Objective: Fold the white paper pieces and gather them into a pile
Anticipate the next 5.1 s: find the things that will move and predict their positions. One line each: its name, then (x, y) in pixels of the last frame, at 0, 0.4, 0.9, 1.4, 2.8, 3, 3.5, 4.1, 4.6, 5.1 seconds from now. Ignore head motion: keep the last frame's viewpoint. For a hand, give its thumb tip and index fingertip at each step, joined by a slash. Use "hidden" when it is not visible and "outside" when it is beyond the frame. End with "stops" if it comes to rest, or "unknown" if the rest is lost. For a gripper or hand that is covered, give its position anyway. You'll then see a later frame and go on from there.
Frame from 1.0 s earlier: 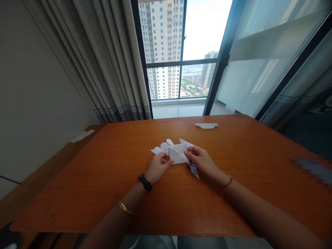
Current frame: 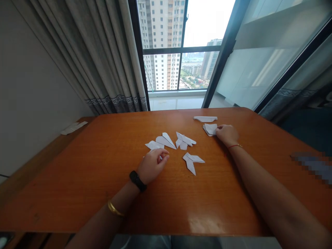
white paper butterfly: (185, 141) (185, 141) (180, 143) (165, 152) (170, 155) (170, 154) (141, 136) (139, 137) (140, 136) (143, 134)
white paper butterfly: (191, 161) (191, 161) (191, 161) (191, 161) (173, 151) (174, 151) (141, 136) (140, 136) (141, 136) (144, 134)
white paper heart: hidden hidden hidden hidden hidden hidden (157, 147) (167, 144) (181, 138) (186, 136)
left hand: (167, 156)/(168, 155) (164, 152)/(166, 154) (165, 153)/(166, 152) (167, 153)/(166, 145) (168, 155)/(169, 152) (168, 151)/(169, 152) (142, 141)/(140, 140) (142, 140)/(141, 140) (142, 140)/(141, 140) (145, 138)/(142, 141)
right hand: (217, 129)/(217, 129) (218, 122)/(214, 122) (187, 143)/(186, 139) (181, 144)/(177, 144) (179, 153)/(173, 155) (180, 154)/(172, 156) (156, 155)/(158, 141) (171, 149)/(172, 143) (179, 133)/(182, 133) (165, 142)/(168, 142)

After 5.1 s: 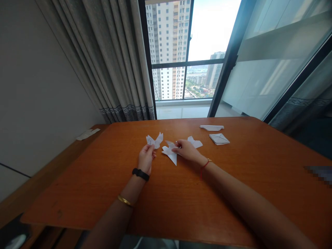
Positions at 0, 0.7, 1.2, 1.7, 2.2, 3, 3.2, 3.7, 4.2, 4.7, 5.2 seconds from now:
square folded white paper stack: (219, 139) (219, 139) (219, 139) (219, 139) (219, 139) (215, 135) (216, 135) (216, 135) (216, 135) (213, 135) (219, 137)
white paper butterfly: (155, 141) (163, 147) (160, 154) (190, 147) (225, 152) (223, 151) (226, 152) (227, 152) (224, 149) (227, 148) (227, 148)
white paper butterfly: (155, 141) (165, 147) (160, 154) (190, 147) (225, 152) (223, 151) (226, 152) (227, 152) (224, 149) (227, 148) (227, 148)
left hand: (155, 145)/(152, 148) (167, 154)/(165, 149) (163, 160)/(159, 154) (175, 163)/(172, 153) (175, 164)/(172, 150) (173, 161)/(172, 150) (173, 162)/(172, 150) (172, 161)/(171, 150) (173, 161)/(172, 151) (173, 162)/(173, 154) (171, 158)/(171, 155)
right hand: (173, 149)/(176, 149) (166, 149)/(171, 143) (165, 157)/(165, 154) (190, 152)/(192, 150) (228, 151)/(233, 142) (217, 140)/(216, 136) (230, 156)/(220, 145) (231, 156)/(227, 150) (228, 155)/(223, 152) (217, 138)/(214, 137) (209, 143)/(202, 138)

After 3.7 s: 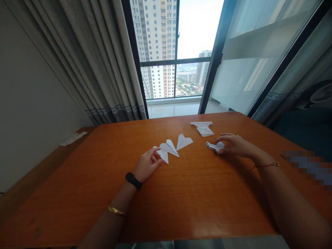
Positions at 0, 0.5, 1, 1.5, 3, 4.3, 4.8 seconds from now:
white paper heart: (183, 142) (183, 142) (183, 142) (183, 142) (183, 142) (180, 140) (171, 142)
white paper heart: (170, 147) (170, 147) (170, 147) (170, 147) (174, 139) (156, 143) (166, 144)
white paper heart: (163, 155) (163, 155) (163, 155) (163, 155) (158, 141) (151, 145) (160, 148)
left hand: (163, 160)/(162, 149) (163, 160)/(162, 150) (163, 161)/(163, 153) (161, 158)/(162, 154) (161, 147)/(158, 150) (162, 148)/(160, 150) (173, 155)/(169, 154)
right hand: (219, 151)/(215, 144) (216, 149)/(212, 147) (206, 134)/(203, 133) (198, 140)/(192, 135) (176, 144)/(177, 148) (186, 146)/(182, 143) (173, 147)/(175, 150)

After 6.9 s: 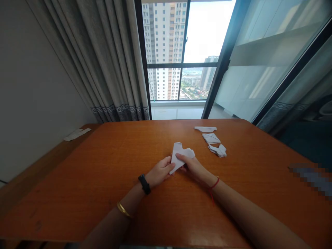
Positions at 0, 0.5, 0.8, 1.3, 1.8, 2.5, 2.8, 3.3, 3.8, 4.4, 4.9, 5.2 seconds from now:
white paper heart: (180, 156) (182, 151) (179, 153) (191, 156) (232, 163) (237, 166) stops
white paper heart: (180, 156) (182, 151) (180, 153) (191, 156) (232, 163) (237, 166) stops
white paper heart: (180, 156) (182, 151) (180, 153) (191, 156) (232, 163) (237, 166) stops
left hand: (177, 162)/(178, 165) (178, 162)/(176, 166) (173, 159)/(170, 164) (178, 165)/(179, 164) (178, 168)/(179, 167) (174, 187)/(172, 185) (175, 190)/(172, 189) (175, 187)/(171, 187) stops
right hand: (178, 153)/(181, 161) (178, 152)/(173, 154) (180, 154)/(182, 152) (194, 154)/(200, 155) (238, 166)/(239, 162) (175, 195)/(173, 191) stops

